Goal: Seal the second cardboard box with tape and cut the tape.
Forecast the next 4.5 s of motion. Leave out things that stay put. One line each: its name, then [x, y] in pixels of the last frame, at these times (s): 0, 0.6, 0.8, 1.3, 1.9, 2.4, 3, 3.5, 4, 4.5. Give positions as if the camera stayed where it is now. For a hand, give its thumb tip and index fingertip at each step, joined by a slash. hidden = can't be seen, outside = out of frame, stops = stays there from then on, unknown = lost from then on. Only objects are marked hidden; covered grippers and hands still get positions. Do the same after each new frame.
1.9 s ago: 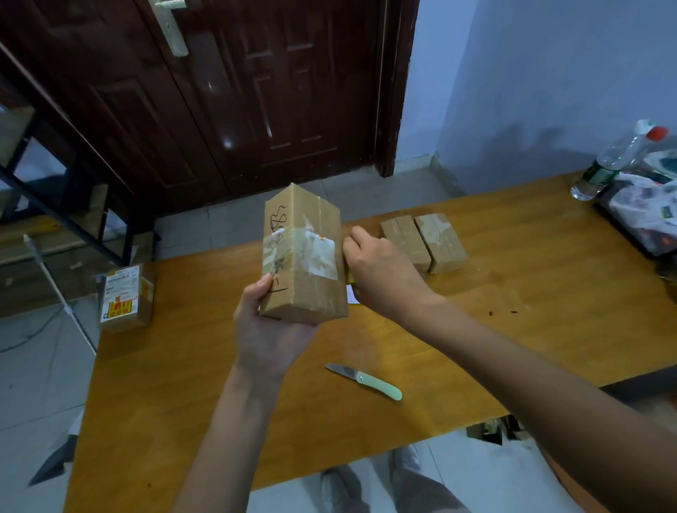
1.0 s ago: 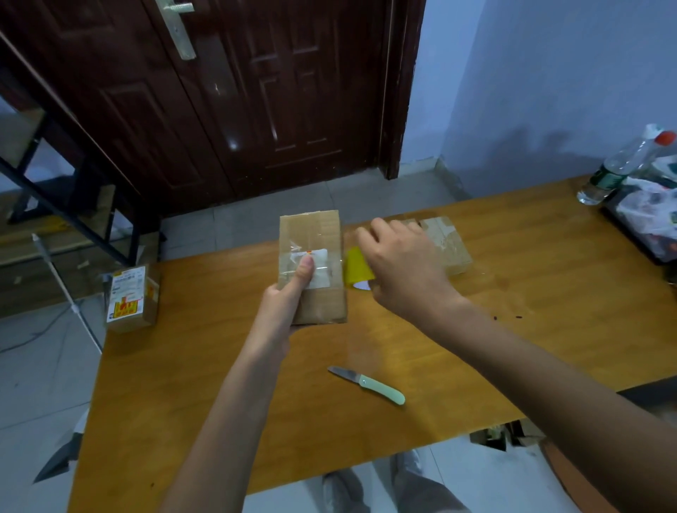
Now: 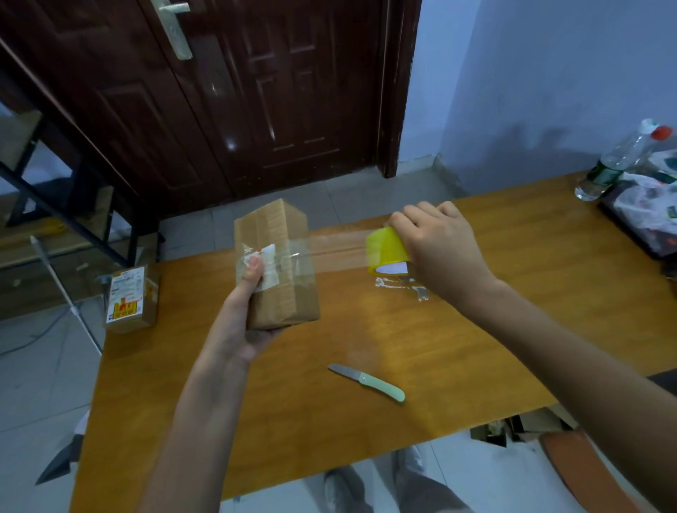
cardboard box with shipping label: [277, 264] [286, 251] [296, 248] [319, 261] [338, 268] [323, 278] [298, 271] [303, 257] [311, 252] [320, 256]
yellow tape roll: [389, 251] [361, 264] [359, 265] [353, 279] [368, 274] [378, 238] [406, 259] [397, 272] [374, 280] [368, 289]
left hand: [259, 259]/[277, 264] [255, 249]/[294, 244] [265, 245]/[306, 244] [293, 255]/[341, 272] [358, 299]/[327, 287] [336, 303]/[313, 298] [304, 296]/[291, 292] [300, 280]/[307, 276] [302, 285]/[323, 267] [305, 285]/[337, 272]
right hand: [423, 239]/[405, 232] [399, 261]/[379, 246] [401, 265]/[378, 249] [365, 274]/[360, 255] [371, 267]/[364, 244] [397, 233]/[387, 212] [428, 277]/[421, 252] [417, 277]/[410, 257] [396, 281]/[387, 266] [378, 284]/[369, 265]

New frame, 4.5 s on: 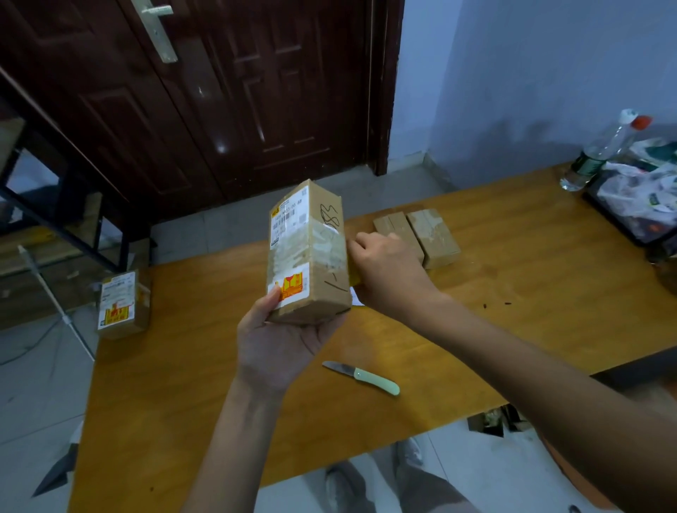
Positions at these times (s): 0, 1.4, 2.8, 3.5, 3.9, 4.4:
cardboard box with shipping label: [308, 253] [289, 294] [298, 314] [292, 332] [296, 332] [289, 333]
yellow tape roll: [358, 283] [373, 270] [380, 305] [368, 314] [367, 314] [399, 303]
left hand: [293, 282]/[325, 268] [307, 310]/[293, 301] [295, 330]/[300, 325] [294, 342]/[270, 351] [298, 306]/[286, 293] [287, 313]/[274, 300]
right hand: [367, 278]/[357, 260] [407, 257]/[383, 255] [412, 299]/[394, 291] [386, 318]/[374, 299] [384, 319]/[374, 299] [427, 309]/[413, 295]

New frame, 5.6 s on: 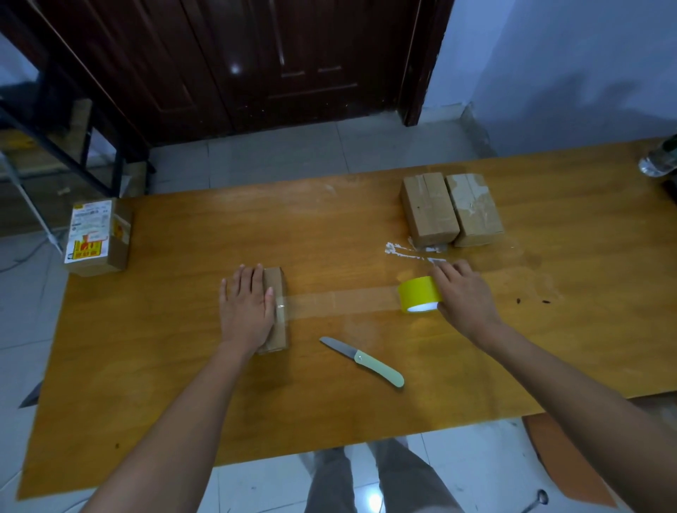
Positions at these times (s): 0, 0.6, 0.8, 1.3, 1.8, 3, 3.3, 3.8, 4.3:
cardboard box with shipping label: [266, 309] [267, 310] [267, 310] [265, 313] [265, 317] [265, 315] [267, 315] [268, 316] [251, 323]
yellow tape roll: [420, 295] [419, 295] [396, 298] stops
knife with pale green handle: [362, 360] [362, 360] [362, 360] [362, 357] [315, 334] [295, 339] [293, 337] [293, 338] [296, 346]
left hand: [268, 287]/[255, 269] [268, 288]/[255, 269] [268, 288]/[255, 268] [269, 290]/[256, 268] [266, 295]/[252, 275] [265, 295]/[252, 277] [265, 295]/[253, 278] [267, 297]/[254, 279] [250, 301]/[239, 283]
right hand: [450, 309]/[438, 281] [422, 314]/[433, 267] [387, 347]/[400, 326] [374, 372]/[377, 362] [314, 357]/[326, 343] [294, 367]/[306, 330] [295, 371]/[310, 337] [292, 373]/[308, 351] [298, 370]/[306, 355]

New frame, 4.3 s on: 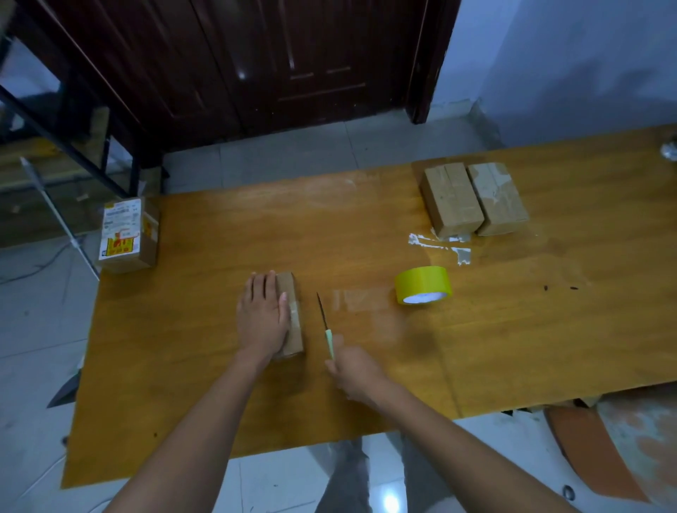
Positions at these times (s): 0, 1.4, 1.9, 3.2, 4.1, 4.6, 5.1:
cardboard box with shipping label: [280, 314] [374, 225] [388, 212] [346, 216] [348, 222] [350, 229] [348, 241]
knife with pale green handle: [328, 335] [359, 340] stops
left hand: [280, 292]/[267, 276] [402, 247]/[333, 205] [419, 237]/[351, 186] [299, 199]/[330, 210] [328, 214]/[331, 216] [342, 219]/[333, 224] [311, 228]/[332, 235]
right hand: [329, 359]/[335, 346] [374, 203]/[391, 215] [422, 182]/[405, 196] [365, 187]/[345, 225] [349, 210]/[346, 214] [357, 216]/[352, 228] [371, 222]/[350, 237]

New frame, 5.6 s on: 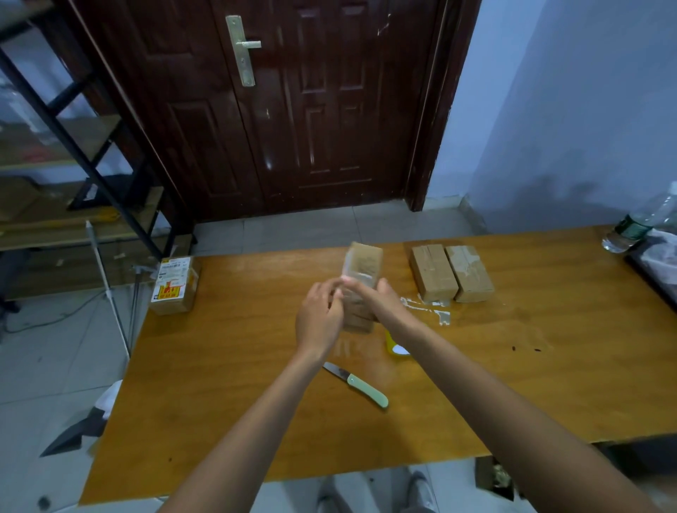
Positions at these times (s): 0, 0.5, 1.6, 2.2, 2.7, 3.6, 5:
cardboard box with shipping label: [360, 286] [355, 287] [354, 293] [396, 285] [392, 281] [236, 311] [211, 277]
left hand: [339, 287]/[340, 276] [346, 278]/[346, 284] [331, 278]/[348, 292] [365, 283]/[395, 289] [379, 274]/[380, 279] [204, 314]/[207, 309] [191, 304]/[191, 306]
right hand: [339, 281]/[352, 280] [353, 281]/[358, 281] [373, 279]/[359, 296] [422, 265]/[402, 281] [407, 277]/[404, 270] [250, 302]/[257, 297] [217, 276]/[226, 273]

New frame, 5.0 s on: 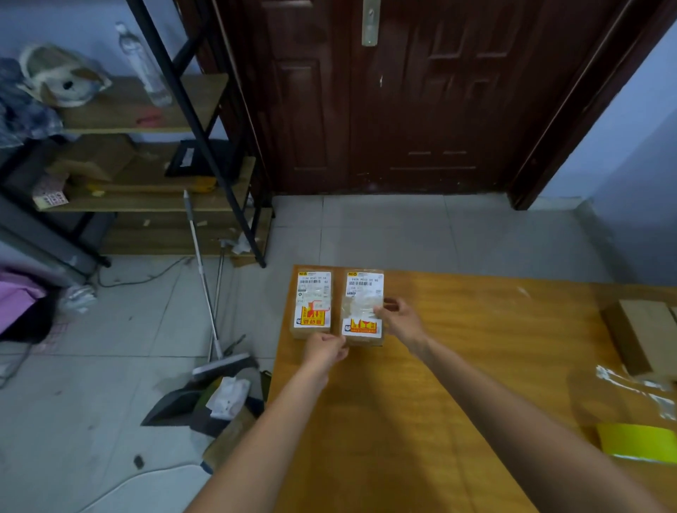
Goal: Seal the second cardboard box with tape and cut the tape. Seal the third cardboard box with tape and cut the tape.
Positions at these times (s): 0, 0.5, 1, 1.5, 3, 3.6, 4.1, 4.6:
left hand: [343, 341]/[340, 341] [336, 342]/[337, 339] [364, 319]/[366, 318] [432, 329]/[428, 319] outside [670, 366]/[663, 364] [653, 368]/[629, 363] [657, 368]/[654, 369]
right hand: [375, 310]/[380, 303] [369, 309]/[373, 302] [419, 303]/[426, 295] [538, 354]/[545, 330] outside outside outside outside

